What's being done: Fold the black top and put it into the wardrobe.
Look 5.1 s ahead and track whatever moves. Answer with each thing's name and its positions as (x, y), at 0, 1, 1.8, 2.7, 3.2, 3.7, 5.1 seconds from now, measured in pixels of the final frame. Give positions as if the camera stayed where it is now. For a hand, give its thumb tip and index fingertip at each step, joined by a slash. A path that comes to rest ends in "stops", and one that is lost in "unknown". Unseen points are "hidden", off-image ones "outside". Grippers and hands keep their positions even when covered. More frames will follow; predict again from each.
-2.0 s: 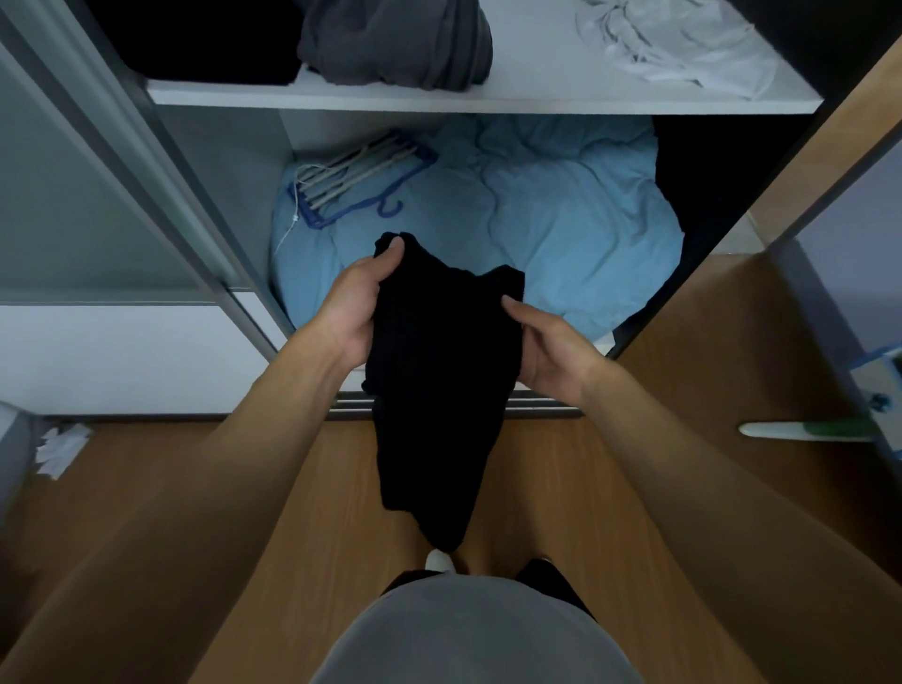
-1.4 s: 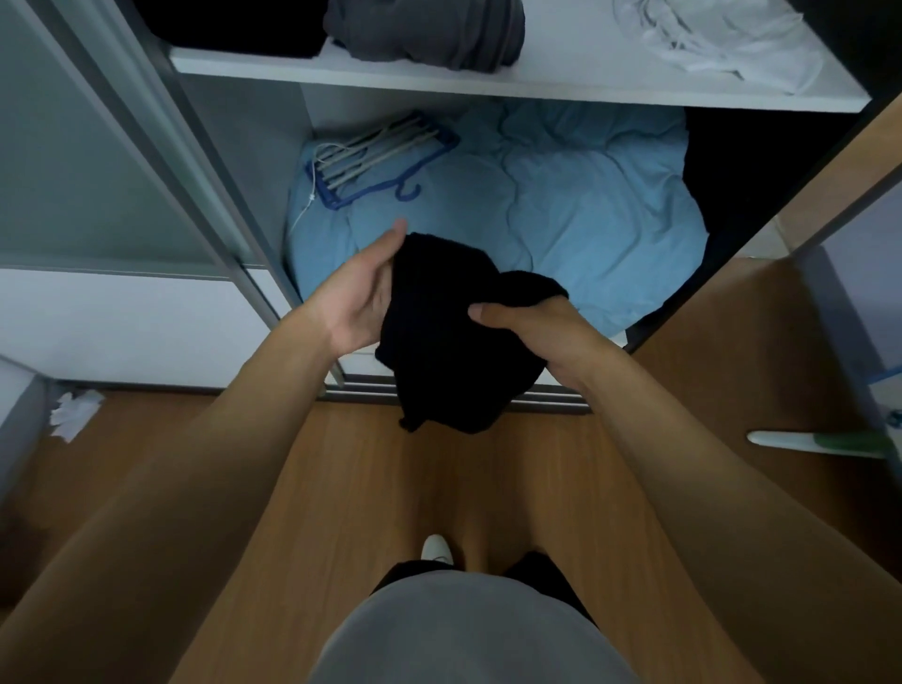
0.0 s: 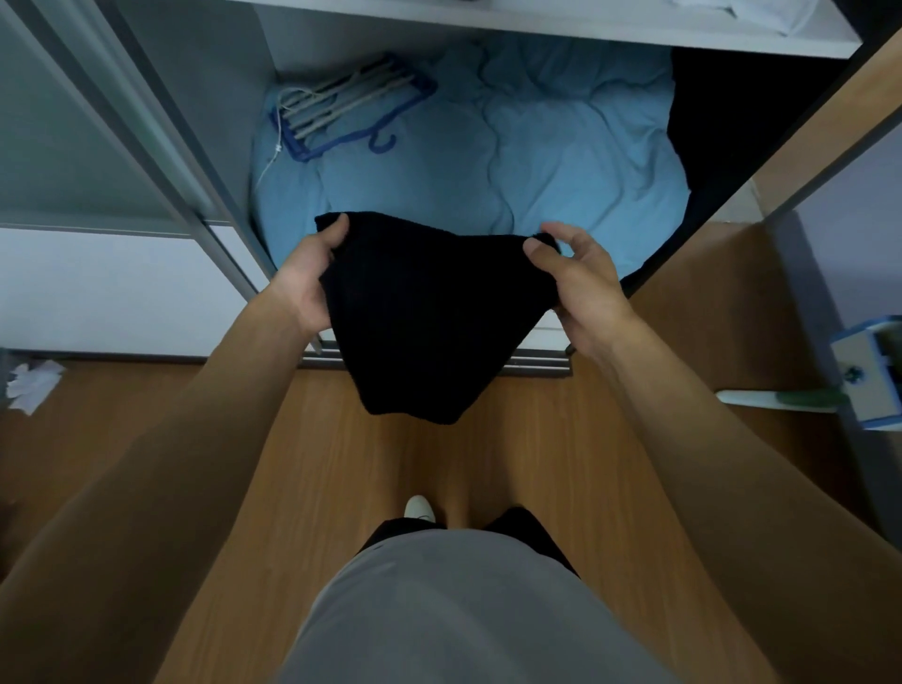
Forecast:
black top: (430, 310) (433, 355) (422, 305) (406, 240) (392, 329) (447, 349) outside
left hand: (352, 218)/(390, 240) (385, 329)/(387, 271) (349, 236)/(344, 211) (329, 111)/(345, 139) (323, 217)/(334, 243) (399, 332)/(412, 338) outside
right hand: (527, 246)/(533, 231) (509, 322)/(499, 285) (520, 252)/(516, 249) (481, 226)/(462, 222) (439, 248)/(409, 258) (511, 299)/(491, 310) outside

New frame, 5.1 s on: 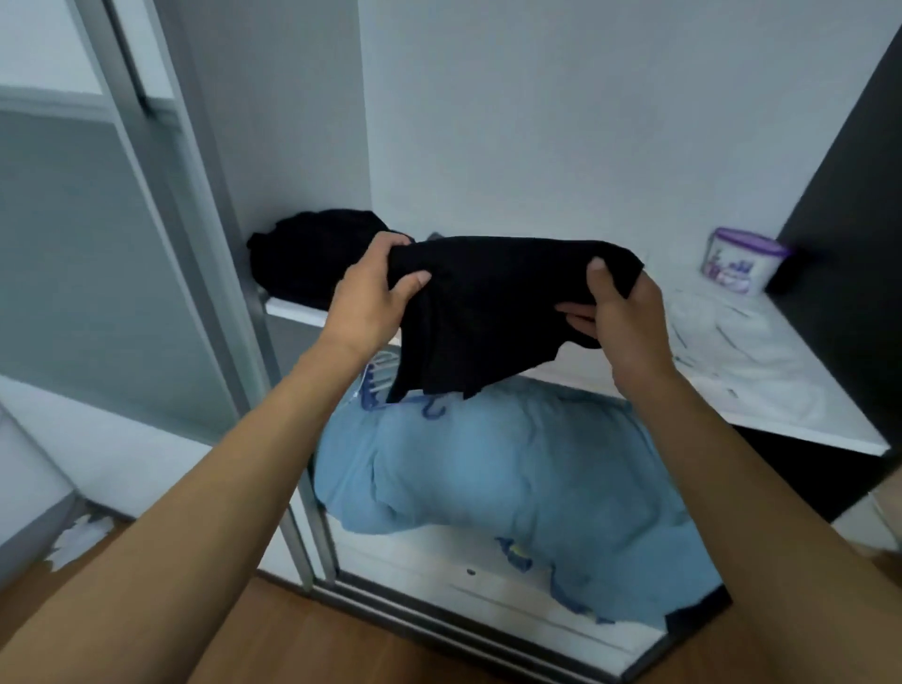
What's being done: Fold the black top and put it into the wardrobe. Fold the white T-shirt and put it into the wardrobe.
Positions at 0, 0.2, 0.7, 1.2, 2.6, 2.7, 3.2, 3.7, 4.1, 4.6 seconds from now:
black top: (496, 305) (498, 193) (464, 272) stops
white T-shirt: (733, 355) (733, 355) (733, 355) (733, 355) (534, 492) (489, 530) (362, 623) (326, 620) (306, 609) (333, 630)
left hand: (421, 275)/(408, 252) (434, 185)/(423, 161) (440, 225)/(432, 216) (454, 257)/(460, 243) (543, 481)/(559, 455) (495, 497)/(523, 481) (344, 473)/(372, 449) (308, 508)/(303, 549) (263, 495)/(270, 528) (311, 521)/(360, 502)
right hand: (590, 260)/(581, 256) (583, 172)/(578, 163) (537, 249)/(526, 251) (491, 278)/(503, 266) (608, 468)/(575, 490) (523, 501)/(512, 503) (444, 626)/(419, 604) (383, 599)/(414, 499) (329, 597)/(339, 522) (391, 481)/(380, 502)

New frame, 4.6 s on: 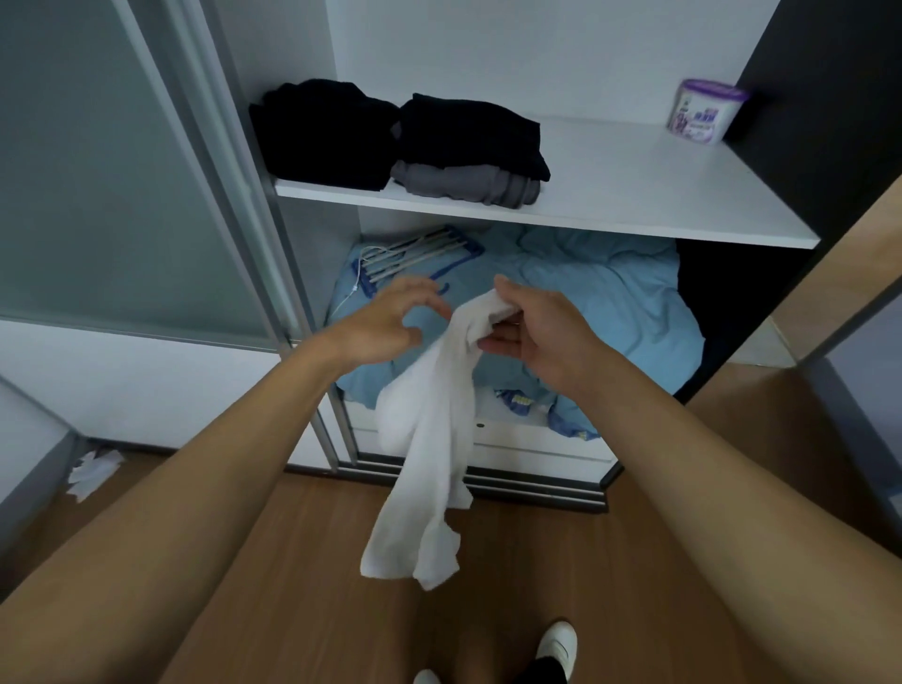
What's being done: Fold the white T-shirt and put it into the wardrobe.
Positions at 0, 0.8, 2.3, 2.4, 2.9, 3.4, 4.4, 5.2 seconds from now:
white T-shirt: (430, 430) (486, 381) (497, 391) (491, 387) (453, 453) (461, 461) (503, 454) (554, 415)
left hand: (412, 339)/(450, 318) (425, 353)/(418, 390) (443, 382)/(450, 374) (434, 357)/(445, 345) (493, 350)/(512, 350) (478, 342)/(491, 335) (370, 373)/(385, 373) (472, 365)/(449, 380)
right hand: (489, 283)/(481, 302) (649, 225)/(608, 231) (548, 332)/(540, 335) (565, 346)/(551, 343) (515, 395)/(522, 346) (530, 359)/(547, 386) (568, 364)/(573, 381) (685, 322)/(674, 344)

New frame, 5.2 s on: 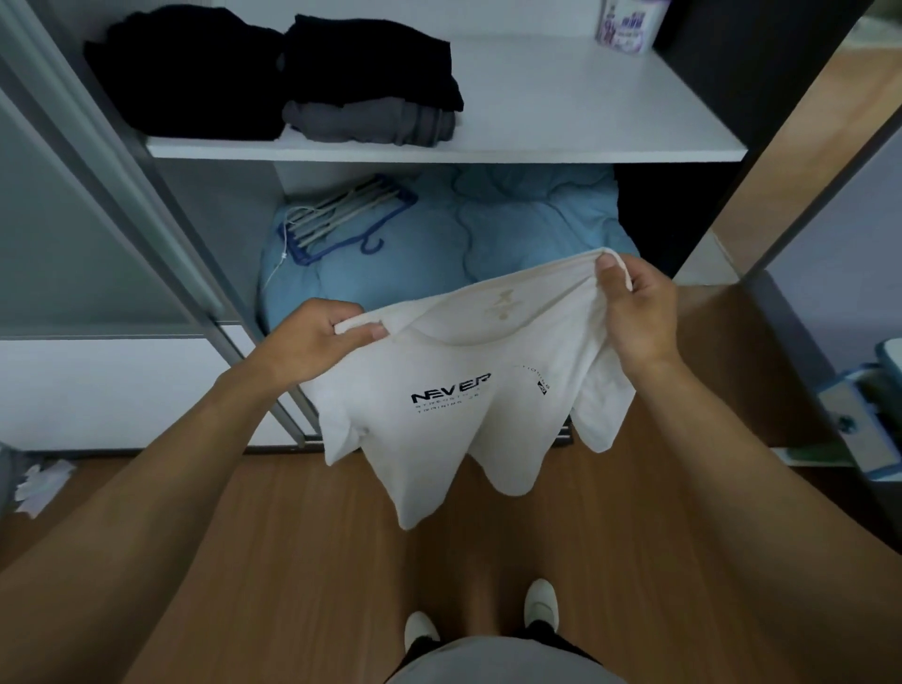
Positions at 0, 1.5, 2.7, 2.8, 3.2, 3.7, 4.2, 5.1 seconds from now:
white T-shirt: (472, 374) (654, 338) (651, 317) (652, 316) (666, 314) (619, 362) (595, 362) (632, 375)
left hand: (387, 330)/(365, 348) (655, 275)/(642, 270) (596, 256)/(615, 246) (601, 267)/(612, 272) (593, 319)/(591, 316) (503, 334)/(512, 342) (488, 304)/(506, 318) (560, 322)/(564, 333)
right hand: (605, 255)/(594, 280) (684, 243)/(680, 251) (669, 235)/(677, 232) (664, 235)/(672, 234) (677, 217)/(681, 218) (684, 280)/(698, 277) (687, 284)/(673, 297) (674, 331)/(656, 330)

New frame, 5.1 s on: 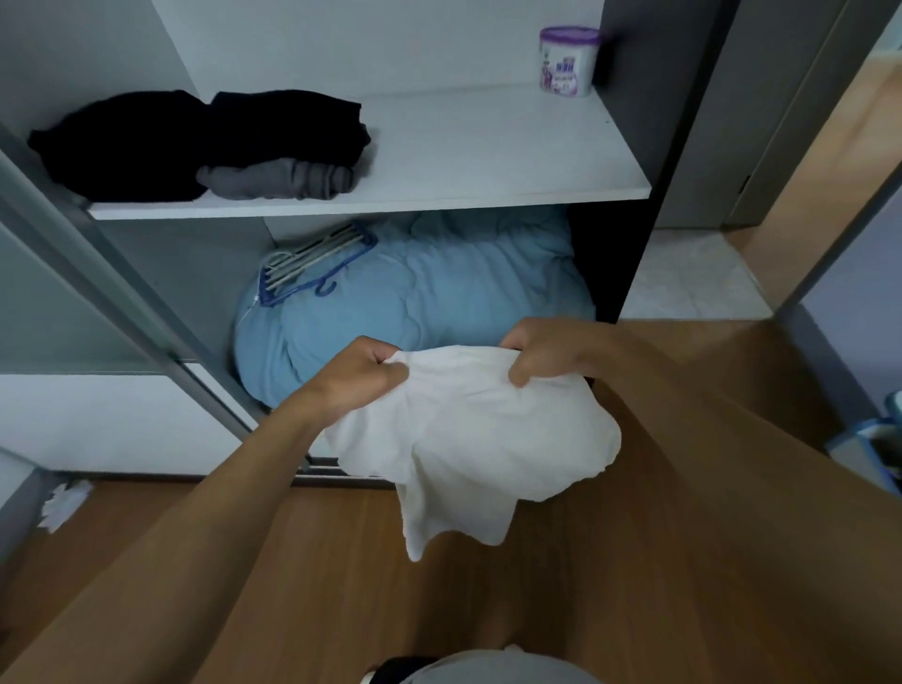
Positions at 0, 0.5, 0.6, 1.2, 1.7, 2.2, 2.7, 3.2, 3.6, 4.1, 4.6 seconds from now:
white T-shirt: (472, 430) (482, 447) (492, 448) (516, 421) (496, 453) (482, 434) (478, 453) (470, 466) (467, 462) (469, 457) (487, 472)
left hand: (399, 372)/(388, 385) (382, 410)/(381, 418) (385, 397)/(391, 395) (481, 392)/(492, 386) (468, 373)/(475, 385) (441, 386)/(456, 390) (434, 404)/(452, 406) (431, 403)/(439, 407) (432, 392)/(441, 401) (437, 412)/(450, 413) (460, 437)/(454, 395)
right hand: (519, 384)/(511, 381) (468, 409)/(491, 410) (467, 402)/(489, 405) (460, 335)/(467, 349) (517, 342)/(535, 371) (539, 350)/(537, 373) (501, 399)/(495, 391) (523, 429)/(516, 428) (488, 417)/(484, 414) (482, 443)/(475, 428) (483, 420)/(488, 412)

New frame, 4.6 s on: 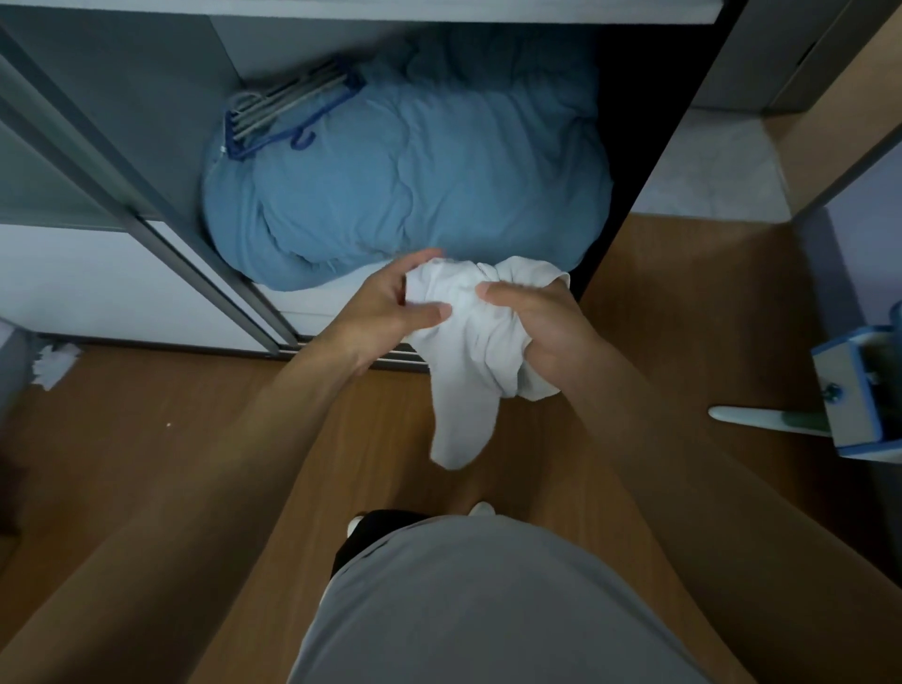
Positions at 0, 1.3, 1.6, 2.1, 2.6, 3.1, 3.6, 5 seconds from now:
white T-shirt: (476, 346) (454, 299) (427, 324) (391, 395) (312, 437) (211, 444) (161, 243) outside
left hand: (449, 307)/(446, 260) (356, 194)/(376, 225) (379, 179)/(402, 215) (326, 368)/(334, 355) (241, 409)/(244, 384) (158, 402)/(184, 378) (71, 247)/(76, 217) outside
right hand: (476, 289)/(483, 283) (511, 196)/(515, 207) (476, 303)/(469, 280) (423, 312)/(402, 331) (348, 387)/(358, 397) (283, 441)/(300, 406) (232, 209)/(235, 201) outside

